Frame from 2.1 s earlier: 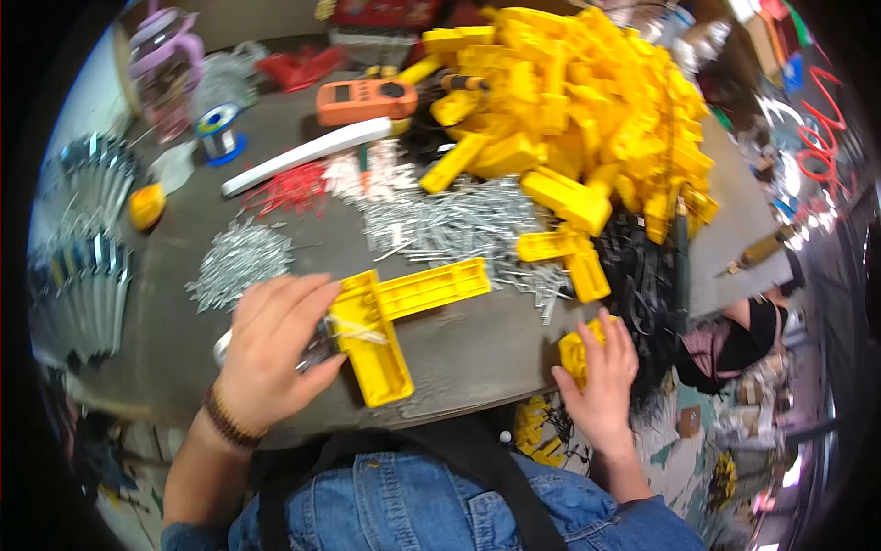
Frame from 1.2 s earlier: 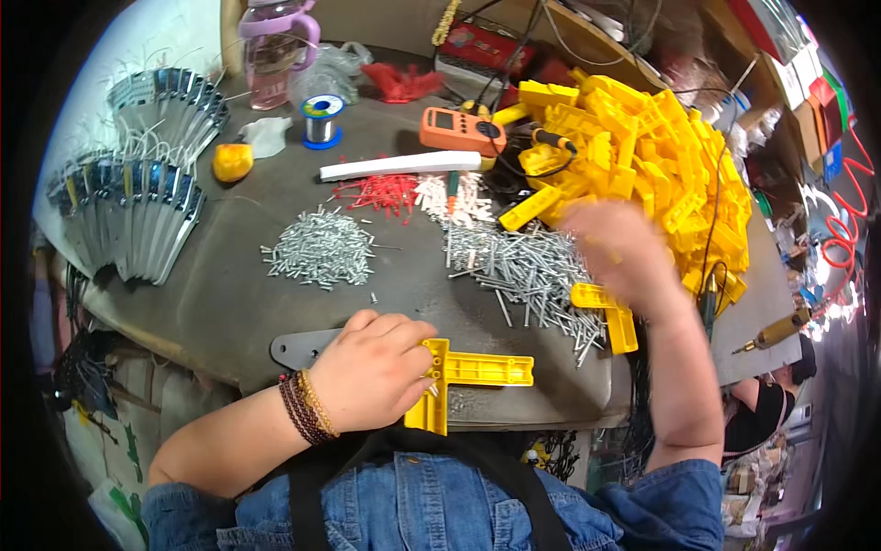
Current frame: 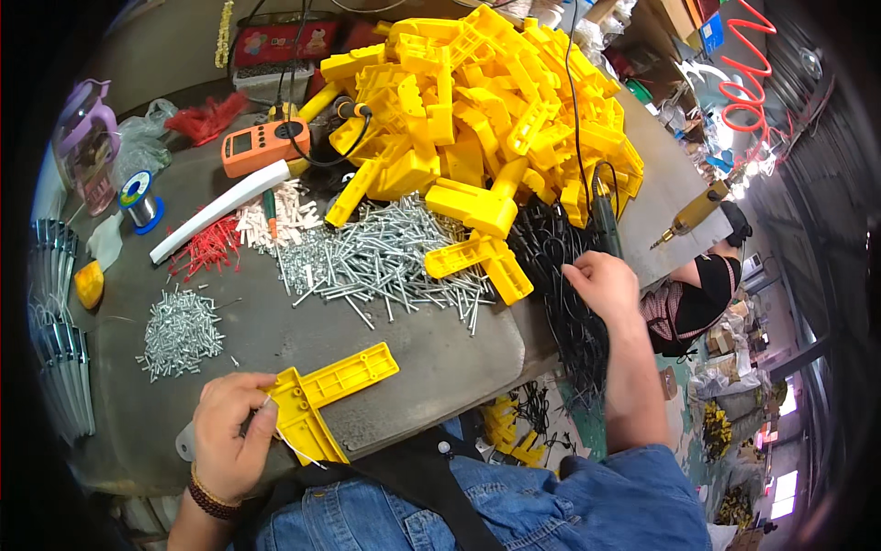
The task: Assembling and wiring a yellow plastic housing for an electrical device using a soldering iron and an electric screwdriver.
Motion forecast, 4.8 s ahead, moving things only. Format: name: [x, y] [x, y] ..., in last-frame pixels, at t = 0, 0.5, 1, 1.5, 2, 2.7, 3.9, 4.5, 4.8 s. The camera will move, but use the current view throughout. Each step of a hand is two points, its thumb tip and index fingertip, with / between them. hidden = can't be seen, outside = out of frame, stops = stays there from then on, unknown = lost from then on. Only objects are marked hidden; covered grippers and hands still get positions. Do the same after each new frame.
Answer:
black power cord: [581, 280] [612, 240] [653, 259] [672, 287] [674, 447] [521, 320] [498, 304] [497, 306] [487, 317]
small white insulating sleeves: hidden hidden hidden hidden hidden hidden [271, 306] [300, 343] [334, 418]
left hand: [274, 417]/[267, 409] [241, 512]/[241, 511] [282, 483]/[286, 477] [280, 482]/[272, 478] [424, 530]/[422, 509] [373, 461]/[353, 461] [261, 312]/[252, 298] [292, 352]/[286, 343] [329, 423]/[338, 408]
right hand: [573, 271]/[583, 271] [613, 225]/[608, 230] [663, 256]/[649, 250] [685, 285]/[674, 277] [707, 464]/[741, 356] [401, 441]/[394, 428] [398, 440]/[392, 429] [382, 415]/[364, 407] [380, 421]/[359, 420]

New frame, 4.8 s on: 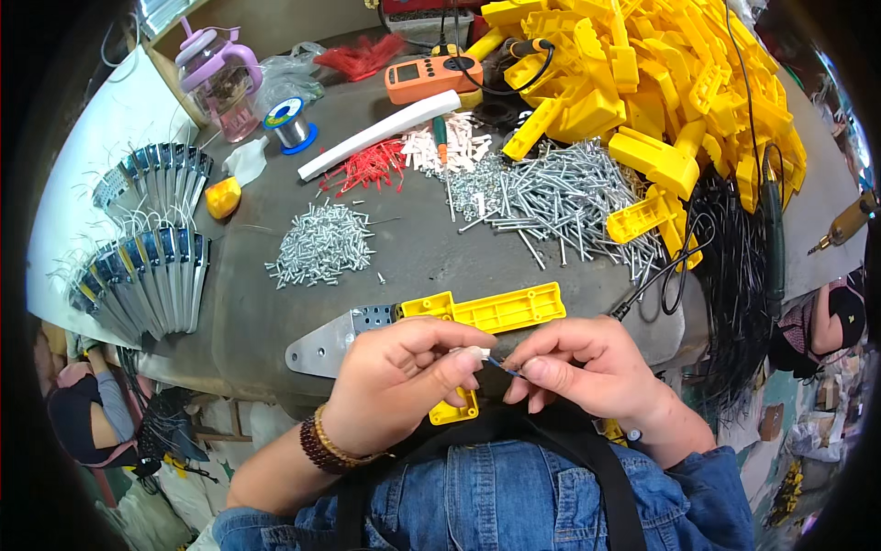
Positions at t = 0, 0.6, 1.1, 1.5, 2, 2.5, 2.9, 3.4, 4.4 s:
black power cord: [668, 271] [669, 264] [663, 264] [669, 269] [654, 265] [653, 259] [652, 262] [632, 267] [604, 279]
small white insulating sleeves: [478, 354] [470, 360] [464, 365] [476, 387] [470, 383] [478, 384] [485, 384] [494, 384] [496, 370]
left hand: [471, 358]/[484, 344] [479, 379]/[509, 359] [454, 361]/[473, 363] [474, 386]/[474, 377] [460, 386]/[465, 371] [472, 384]/[473, 373] [482, 409]/[484, 394] [473, 394]/[465, 372] [466, 383]/[456, 375]
right hand: [529, 367]/[504, 363] [521, 372]/[521, 370] [518, 391]/[517, 377] [524, 401]/[528, 391] [500, 395]/[493, 371] [504, 392]/[497, 372] [495, 413]/[488, 371] [495, 418]/[486, 362] [640, 400]/[640, 398]

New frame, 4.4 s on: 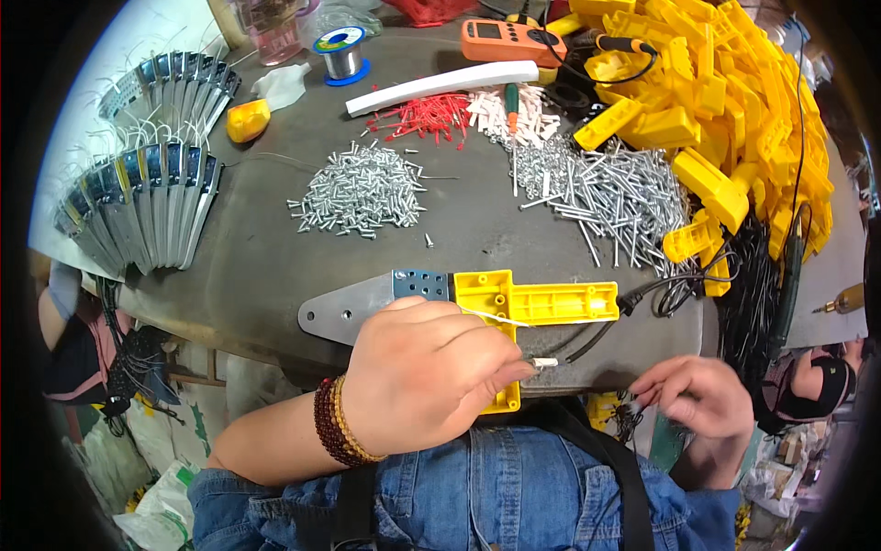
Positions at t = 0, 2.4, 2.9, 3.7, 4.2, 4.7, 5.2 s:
black power cord: [670, 287] [666, 274] [662, 283] [672, 284] [672, 283] [683, 287] [689, 281]
small white insulating sleeves: [544, 362] [516, 330] hidden hidden hidden hidden hidden
red indicator light with leads: hidden hidden hidden hidden hidden [456, 159] [547, 336]
left hand: [507, 372]/[500, 362] [480, 370]/[502, 336] [500, 382]/[507, 355] [380, 135]/[369, 130] [346, 158]/[339, 153] [418, 175]/[410, 175] [530, 324]/[515, 314]

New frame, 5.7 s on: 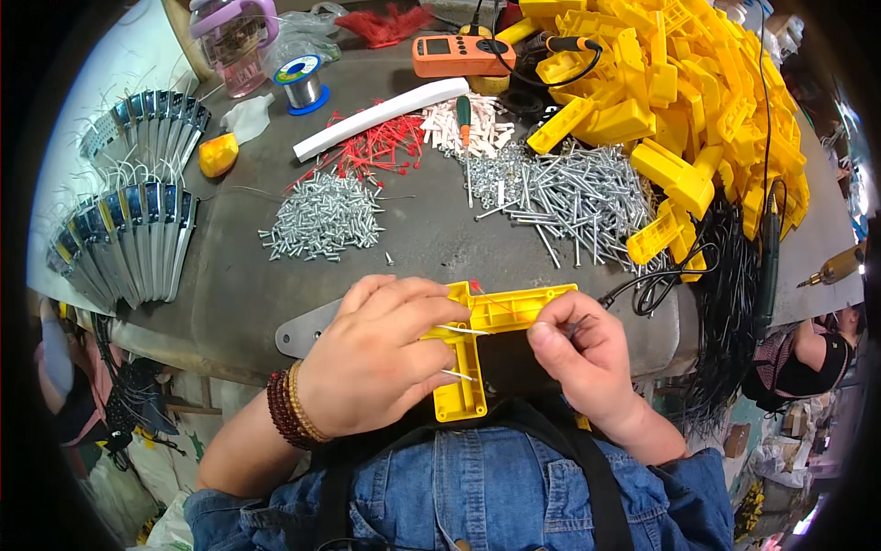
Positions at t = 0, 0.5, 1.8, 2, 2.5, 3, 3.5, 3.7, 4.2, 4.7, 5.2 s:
red indicator light with leads: [475, 288] hidden [423, 288] hidden hidden hidden [418, 300] stops
left hand: [442, 378]/[442, 357] [448, 359]/[443, 361] [452, 358]/[462, 349] [457, 363]/[467, 352] [466, 371]/[463, 361] [452, 390]/[461, 378] [453, 383]/[461, 369] [447, 384]/[465, 375] [439, 361]/[438, 341] [451, 356]/[475, 328] [459, 336]/[471, 320]
right hand: [533, 333]/[536, 339] [488, 380]/[484, 360] [492, 355]/[496, 349] [493, 356]/[496, 353] [506, 375]/[506, 367] [496, 373]/[499, 365] [495, 391]/[493, 377] [495, 391]/[498, 379] [479, 373]/[487, 358] [514, 368]/[528, 356] [506, 383]/[496, 360]

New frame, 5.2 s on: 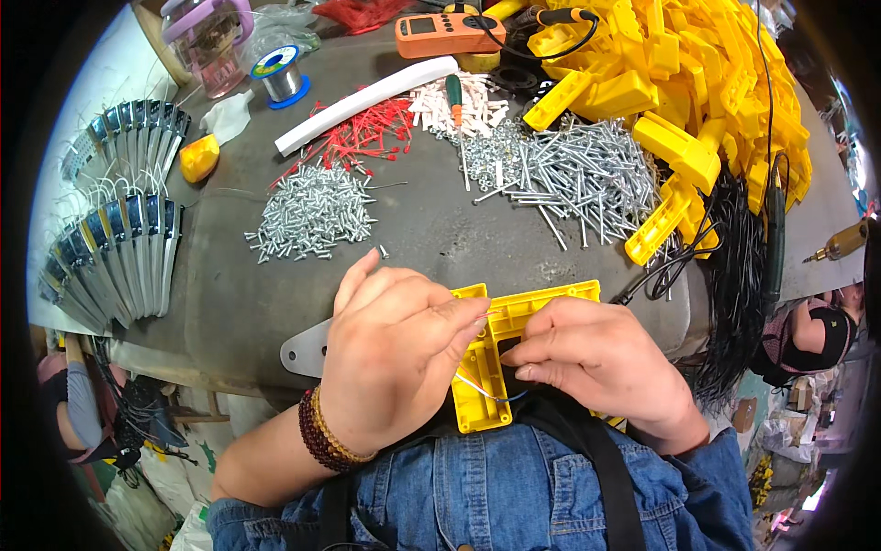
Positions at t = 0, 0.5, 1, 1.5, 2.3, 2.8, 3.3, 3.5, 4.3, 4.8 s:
yellow housing with metal plate: [482, 328] [483, 334] [483, 332] [473, 299] [478, 306] [452, 298] [418, 317] [399, 314] stops
black power cord: [666, 267] [665, 263] [663, 269] [665, 269] [660, 268] [659, 270] [692, 254] [606, 284] stops
small white insulating sleeves: hidden [528, 364] [546, 383] hidden hidden hidden hidden [522, 313] stops
black and yellow soldering iron: [559, 17] [559, 17] [559, 17] [559, 17] [559, 17] [559, 17] [559, 17] [559, 17] [618, 144] [560, 173]
thin strand of solder wire: [237, 190] [237, 190] [237, 190] [237, 190] [237, 190] [237, 190] [237, 190] [237, 190] [241, 223] [248, 254]
left hand: [467, 328]/[480, 311] [470, 331]/[477, 318] [469, 334]/[481, 311] [467, 334]/[489, 306] [476, 346]/[482, 333] [458, 335]/[453, 324] [407, 395]/[390, 285] [375, 308]/[368, 223] [360, 214]/[361, 207] [381, 326]/[396, 305]
right hand: [520, 377]/[509, 353] [508, 331]/[503, 316] [508, 324]/[510, 319] [509, 323]/[512, 317] [520, 351]/[520, 340] [500, 332]/[495, 320] [482, 289]/[483, 276] [621, 51]/[592, 15] [699, 82]/[658, 66] [633, 88]/[592, 90]

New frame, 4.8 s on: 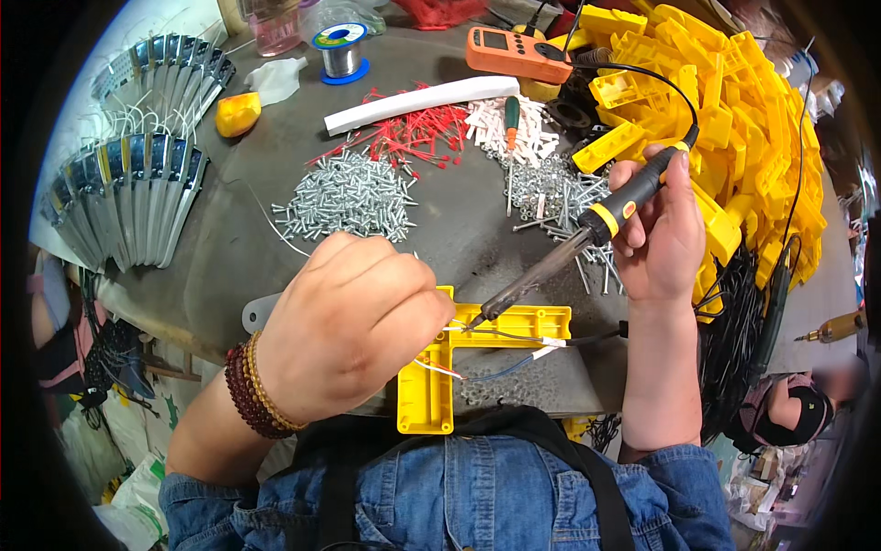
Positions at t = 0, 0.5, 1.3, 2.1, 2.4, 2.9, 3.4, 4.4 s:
black power cord: [613, 332] [613, 332] [613, 332] [613, 332] [613, 332] [613, 332] [613, 332] [677, 317]
small white insulating sleeves: [548, 347] [548, 347] [548, 347] [548, 347] [548, 347] [548, 347] [548, 347] [532, 321]
black and yellow soldering iron: [603, 220] [603, 224] [623, 224] [600, 261] [593, 260] [691, 202] [651, 35] [621, 63]
thin strand of solder wire: [275, 227] [270, 231] [263, 244] [275, 243] [280, 252] [253, 166] stops
left hand: [407, 334]/[430, 317] [414, 352]/[441, 327] [398, 352]/[428, 337] [418, 392]/[449, 379] [420, 391]/[453, 380] [360, 285]/[378, 265] [344, 338]/[365, 339] [430, 360]/[418, 349]
right hand: [688, 157]/[651, 150] [693, 161]/[655, 152] [705, 166]/[668, 153] [690, 173]/[649, 165] [687, 175]/[644, 166] [770, 197]/[746, 165] [679, 39]/[679, 31] [531, 334]/[542, 319]

